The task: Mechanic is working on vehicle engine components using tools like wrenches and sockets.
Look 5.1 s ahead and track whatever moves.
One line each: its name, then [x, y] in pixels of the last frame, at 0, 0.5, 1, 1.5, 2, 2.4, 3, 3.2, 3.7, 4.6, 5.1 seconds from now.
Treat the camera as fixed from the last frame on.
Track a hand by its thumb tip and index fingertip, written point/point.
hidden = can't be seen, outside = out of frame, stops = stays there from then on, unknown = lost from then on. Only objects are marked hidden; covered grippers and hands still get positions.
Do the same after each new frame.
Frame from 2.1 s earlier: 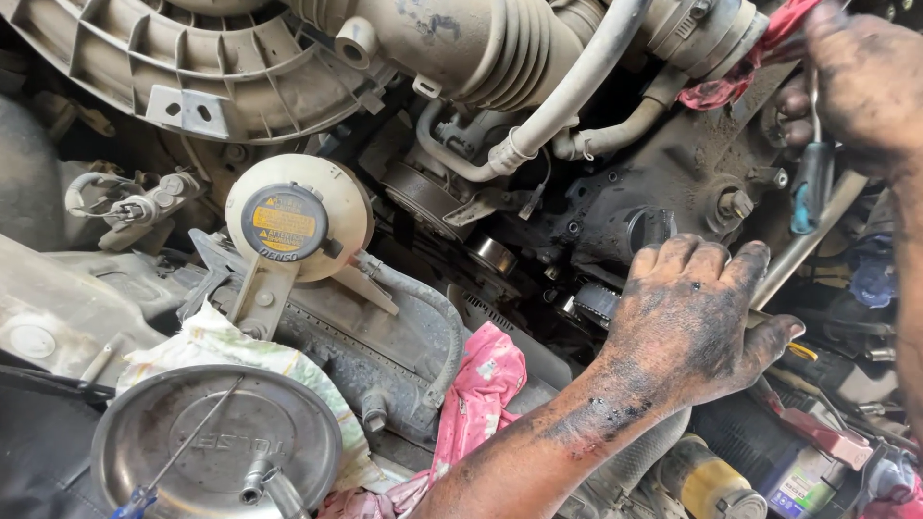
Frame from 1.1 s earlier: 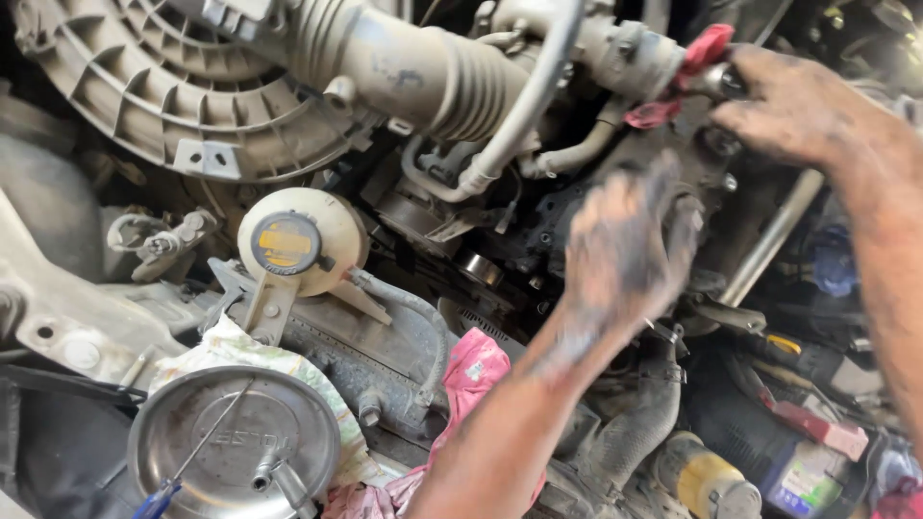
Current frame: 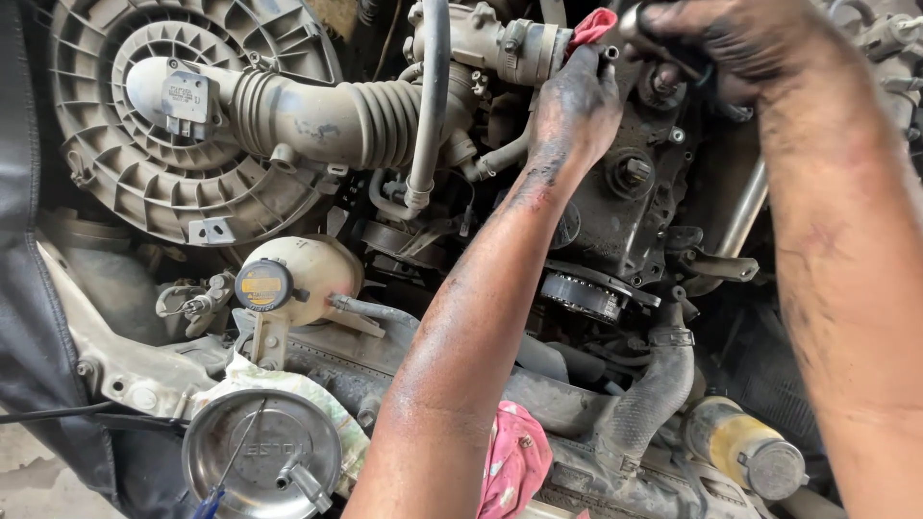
ratchet wrench with blue-black handle: [684, 61] [591, 216] [602, 227] stops
left hand: [601, 86]/[596, 58] [600, 69]/[581, 66] [565, 114]/[561, 104] [579, 78]/[590, 78] [601, 88]/[593, 85] [598, 86]/[593, 84] [603, 79]/[592, 82] [602, 88]/[592, 78] stops
right hand: [649, 27]/[631, 1] [610, 185]/[607, 163] [601, 41]/[600, 33] [621, 44]/[628, 34] [628, 48]/[630, 21] [625, 41]/[632, 18] [623, 8]/outside [637, 13]/outside [643, 9]/outside [623, 43]/[625, 29] [620, 42]/[627, 25]

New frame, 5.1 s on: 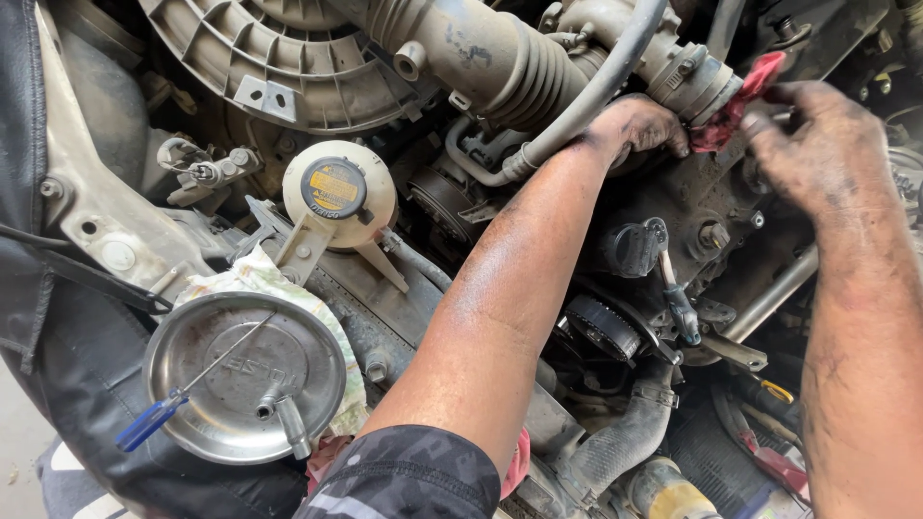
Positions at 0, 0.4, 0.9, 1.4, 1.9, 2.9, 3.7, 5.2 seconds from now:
socket with extension bar: [738, 124] [741, 123] [744, 122] hidden hidden [807, 148] hidden hidden
left hand: [682, 154]/[672, 141] [683, 153]/[673, 144] [684, 152]/[671, 148] [683, 148]/[678, 147] [684, 152]/[675, 139] [684, 156]/[683, 145] [657, 154]/[659, 152] [650, 237]/[631, 211]
right hand: [753, 125]/[759, 113] [752, 126]/[763, 115] [771, 122]/[770, 107] [753, 122]/[756, 100] [762, 123]/[782, 63] [887, 149]/[881, 140] [678, 157]/[695, 138] outside

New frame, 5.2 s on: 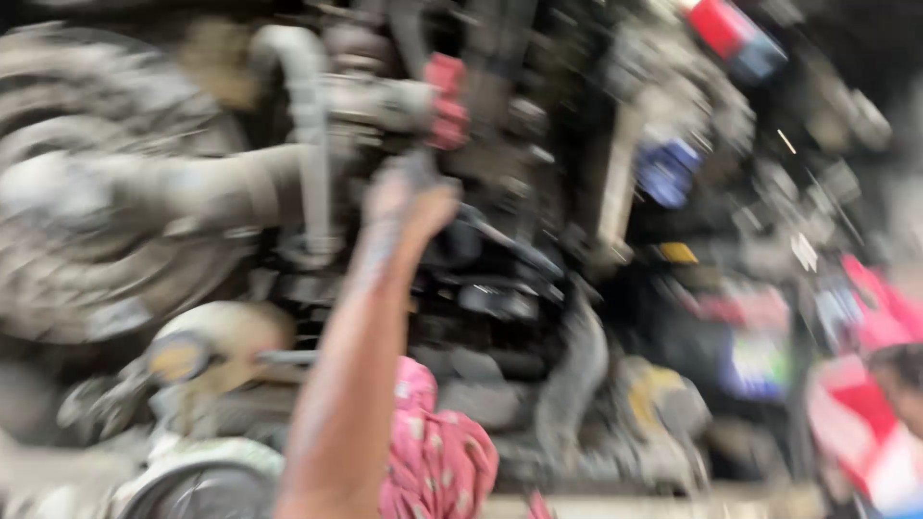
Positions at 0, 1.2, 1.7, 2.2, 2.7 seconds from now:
left hand: [450, 173]/[428, 163] [519, 271]/[498, 237] [511, 268]/[486, 235] [517, 265]/[487, 226] [520, 264]/[487, 225]
right hand: [865, 362]/[863, 371] [662, 21]/outside outside outside outside

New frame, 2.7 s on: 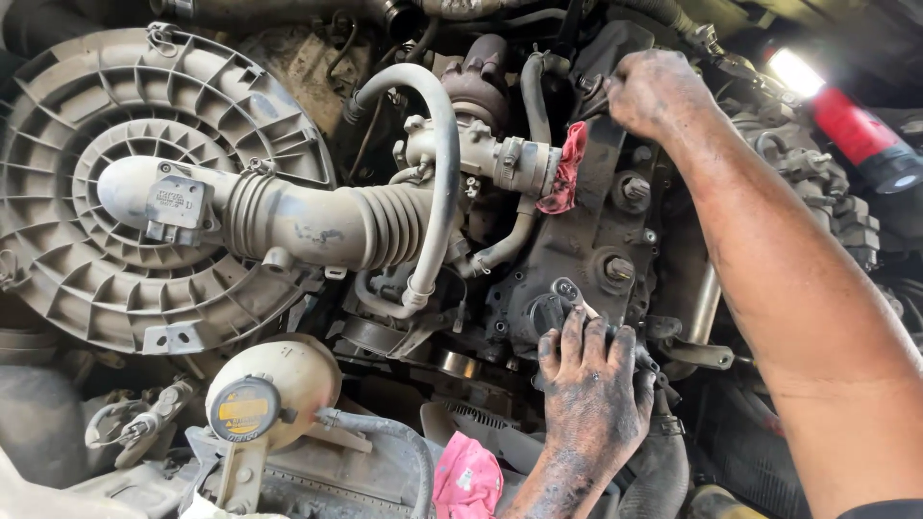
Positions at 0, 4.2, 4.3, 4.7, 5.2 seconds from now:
right hand: [607, 79]/[626, 83] [604, 90]/[619, 87] [598, 105]/[594, 95] [592, 103]/[583, 96] [583, 102]/[568, 93]

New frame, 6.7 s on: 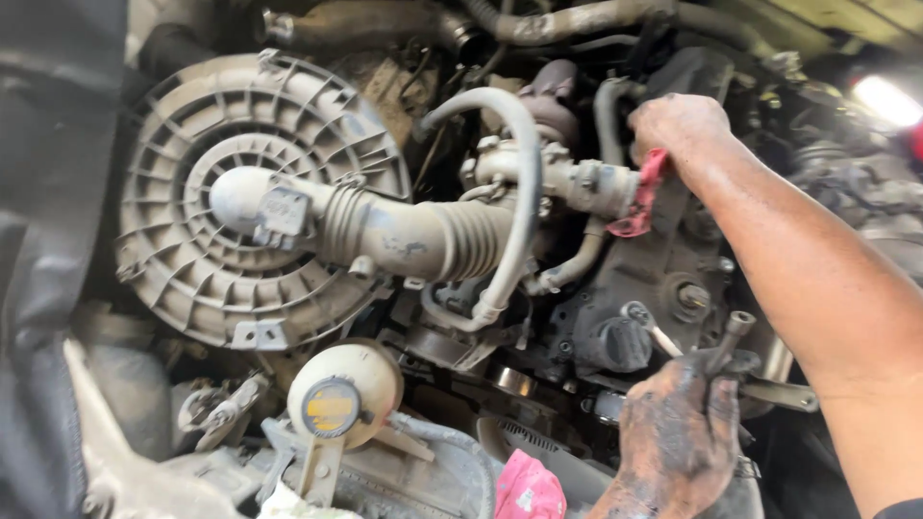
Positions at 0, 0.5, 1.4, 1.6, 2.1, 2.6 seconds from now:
socket with extension bar: [728, 343] [720, 336] [713, 387] [721, 398] [781, 479] [808, 271]
left hand: [725, 382]/[719, 363] [716, 376]/[706, 361] [731, 428]/[717, 411] [731, 436]/[711, 422] [746, 480]/[751, 458] [749, 460]/[674, 353]
right hand: [644, 160]/[646, 145] [636, 153]/[637, 148] outside outside outside [875, 281]/[863, 269]

